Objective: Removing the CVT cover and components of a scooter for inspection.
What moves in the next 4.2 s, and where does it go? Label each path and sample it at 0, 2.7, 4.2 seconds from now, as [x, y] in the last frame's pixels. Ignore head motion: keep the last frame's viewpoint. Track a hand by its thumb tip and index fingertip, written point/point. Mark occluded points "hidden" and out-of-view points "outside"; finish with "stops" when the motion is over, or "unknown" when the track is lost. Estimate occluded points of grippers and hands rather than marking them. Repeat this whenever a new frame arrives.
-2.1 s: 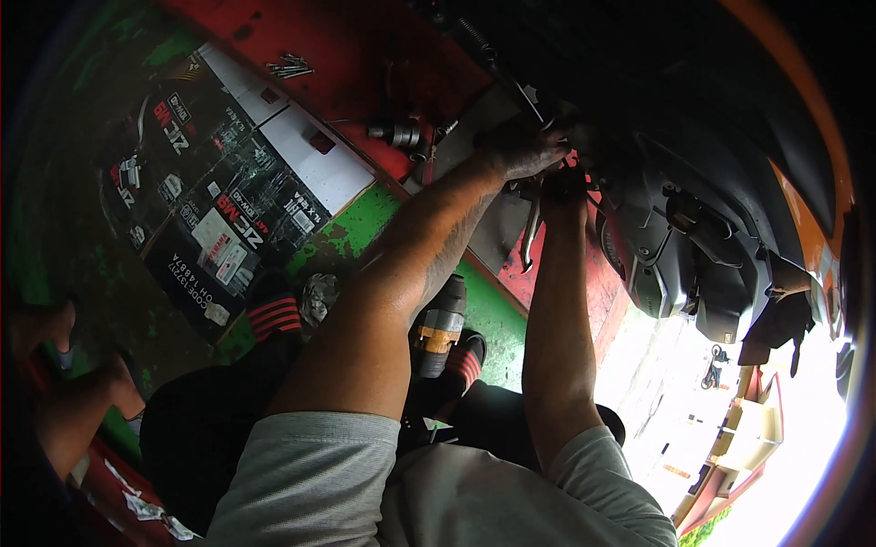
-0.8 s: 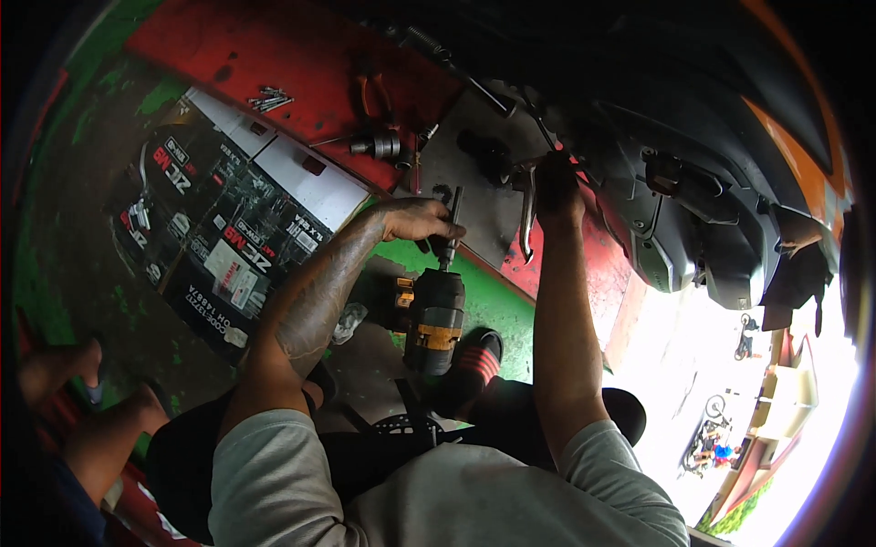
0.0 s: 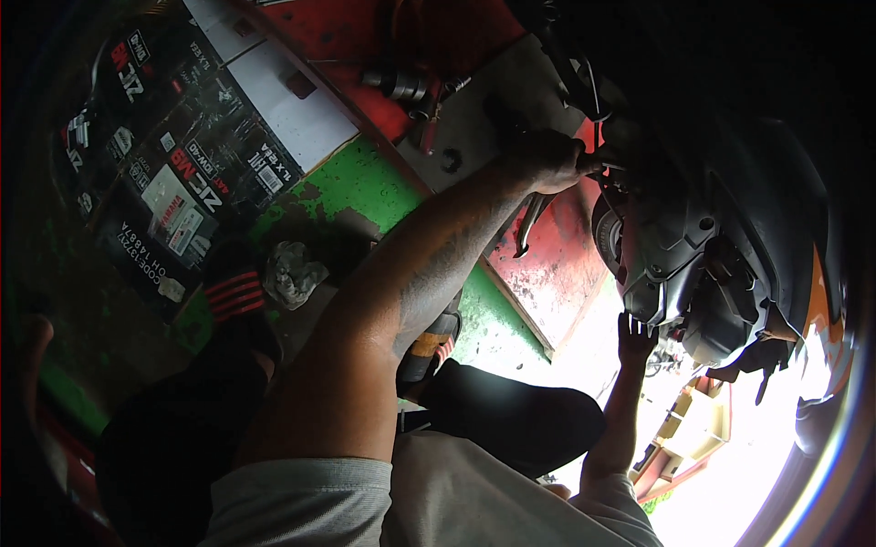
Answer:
black and gray CVT cover: [660, 239] [668, 322] [680, 326]
left hand: [600, 165]/[569, 165] [693, 221]/[666, 174] [681, 199]/[675, 145]
right hand: [656, 324]/[644, 311] [617, 152]/[645, 163] [649, 303]/[634, 277]

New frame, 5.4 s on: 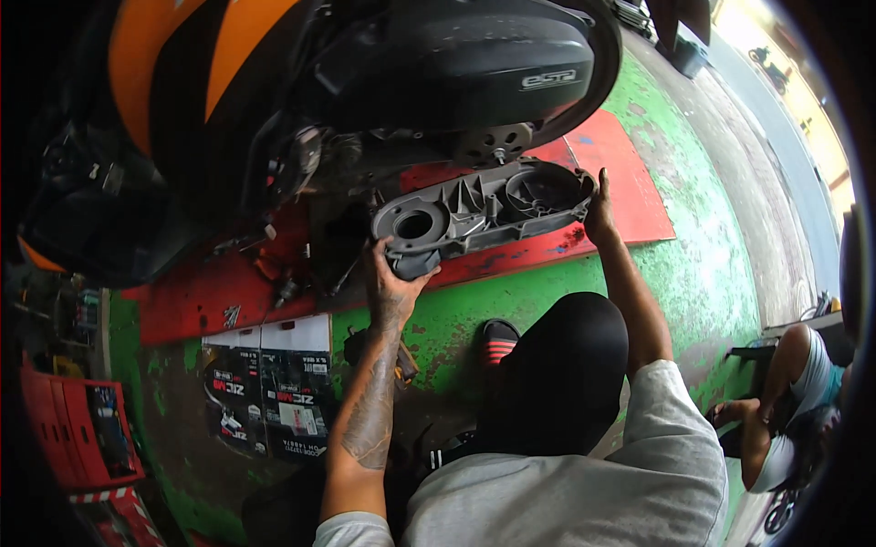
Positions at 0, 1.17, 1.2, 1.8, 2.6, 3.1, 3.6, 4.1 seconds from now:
black and gray CVT cover: [482, 212] [515, 228] [518, 225] [554, 202] [546, 202] stops
crumpled white rag: [360, 404] [360, 404] [360, 404] [360, 404] [360, 404] [360, 404] [360, 404] [330, 392]
left hand: [436, 271]/[391, 240] [455, 262]/[414, 235] [459, 258]/[419, 232] [495, 191]/[459, 205] [427, 255]/[414, 255] [231, 354]/[204, 287] [197, 384]/[170, 333] [340, 397]/[325, 388]
right hand: [604, 172]/[576, 170] [635, 195]/[602, 185] [639, 196]/[606, 187] [631, 171]/[619, 182] [601, 149]/[591, 144] [257, 255]/[259, 275] [230, 305]/[239, 324] [287, 269]/[269, 294]

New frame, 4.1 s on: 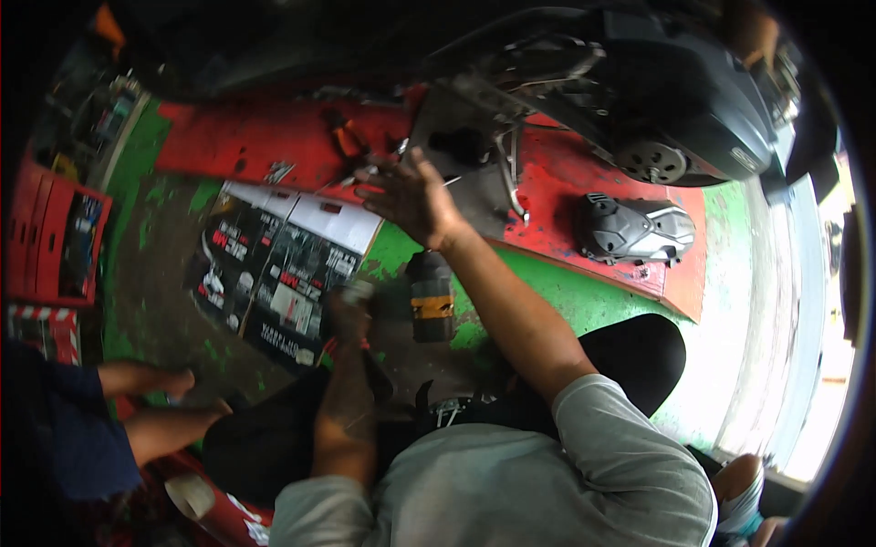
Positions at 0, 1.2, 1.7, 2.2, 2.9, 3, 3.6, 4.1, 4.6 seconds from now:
crumpled white rag: [355, 293] [362, 179] [296, 233] [328, 259] [344, 300] [380, 307] [385, 311] stops
short dark socket: hidden hidden hidden hidden hidden hidden hidden [419, 149] [510, 155]
left hand: [356, 302]/[344, 286] [349, 171]/[369, 168] [270, 206]/[291, 212] [306, 245]/[307, 256] [358, 260]/[350, 269] [390, 280]/[376, 281] [417, 317]/[412, 279] [443, 312]/[435, 280] [460, 299]/[454, 277]
right hand: [421, 145]/[370, 159] [372, 242]/[357, 218] [605, 118]/[585, 121] [556, 97]/[560, 81] [624, 78]/[597, 74] [630, 80]/[600, 69] [585, 100]/[569, 96] [408, 186]/[412, 167] [508, 157]/[494, 162]

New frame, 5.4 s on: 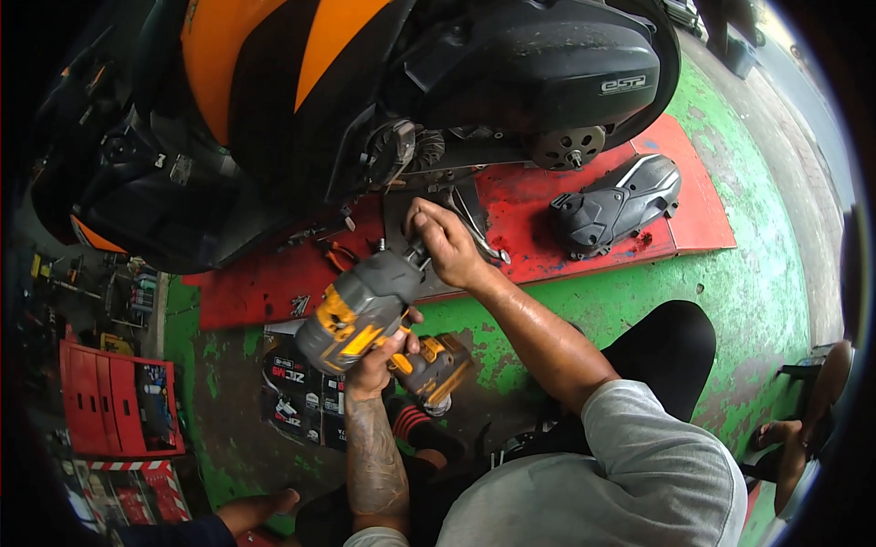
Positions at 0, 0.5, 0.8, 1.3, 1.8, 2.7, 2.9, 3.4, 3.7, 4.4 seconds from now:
yellow and black impact wrench: [361, 315] [415, 289] [425, 233] [392, 236] [415, 235] [404, 232] [419, 223] [414, 224] [429, 300] [430, 349]
short dark socket: [420, 249] [417, 211] hidden hidden hidden hidden hidden hidden [437, 227] [450, 260]
left hand: [401, 335]/[403, 302] [428, 306]/[416, 284] [432, 252]/[405, 223] [416, 252]/[392, 229] [421, 254]/[405, 230] [398, 243]/[390, 228] [414, 239]/[399, 221] [412, 248]/[410, 235] [420, 309]/[428, 296] [454, 356]/[446, 345]
right hand: [417, 216]/[412, 234] [418, 191]/[406, 215] [441, 172]/[410, 188] [410, 210]/[428, 192] [422, 170]/[404, 180] [430, 204]/[444, 198] [443, 200]/[453, 197] [449, 191]/[451, 188] [435, 201]/[427, 217] [446, 268]/[443, 258]

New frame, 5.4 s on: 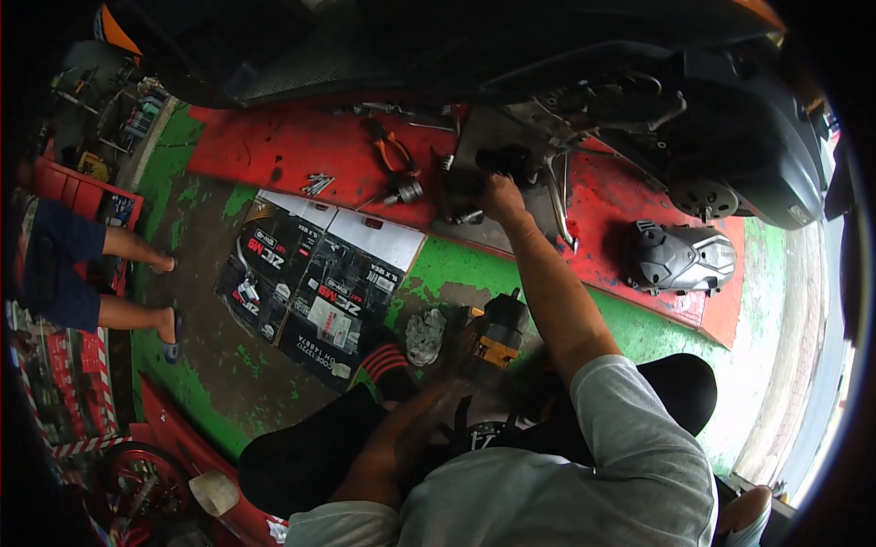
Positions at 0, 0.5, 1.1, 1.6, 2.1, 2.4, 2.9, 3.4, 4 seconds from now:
yellow and black impact wrench: [498, 338] [485, 327] [496, 281] [629, 414] [715, 336] [717, 294] [721, 288] [718, 289] [660, 339]
short chrome socket: [448, 163] [455, 164] [577, 182] [724, 412] [706, 254] [707, 221] [695, 221] hidden hidden
left hand: [473, 319]/[499, 323] [477, 313]/[502, 317] [501, 301]/[500, 289] [551, 391]/[585, 319] [648, 333]/[643, 283] [649, 293]/[656, 254] [648, 294]/[657, 254] [653, 290]/[653, 250] [602, 293]/[624, 309]
right hand: [469, 198]/[475, 176] [452, 173]/[464, 151] [572, 169]/[556, 178] [699, 347]/[687, 340] [727, 264]/[742, 248] [708, 251]/[718, 237] [688, 229]/[693, 220] [677, 218]/[683, 214] [640, 269]/[642, 254]

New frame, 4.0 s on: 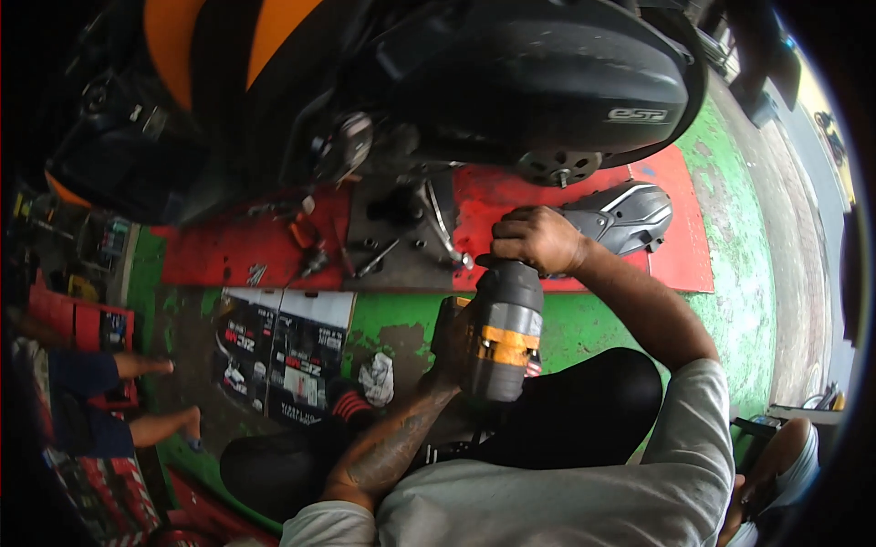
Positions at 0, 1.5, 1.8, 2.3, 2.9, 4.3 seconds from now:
yellow and black impact wrench: [501, 332] [401, 382] [402, 381] [394, 382] stops
round metal clutch bell: [560, 165] [560, 165] [560, 165] [539, 163] [467, 241] [479, 236]
left hand: [472, 301]/[512, 306] [404, 368]/[425, 357] [396, 365]/[424, 362] [368, 386]/[367, 358] [275, 374]/[272, 339] [269, 367]/[265, 338]
right hand: [503, 263]/[498, 248] [401, 268]/[403, 254] [458, 209]/[468, 206] [589, 124]/[536, 112] [524, 232]/[480, 206] [546, 230]/[490, 180]

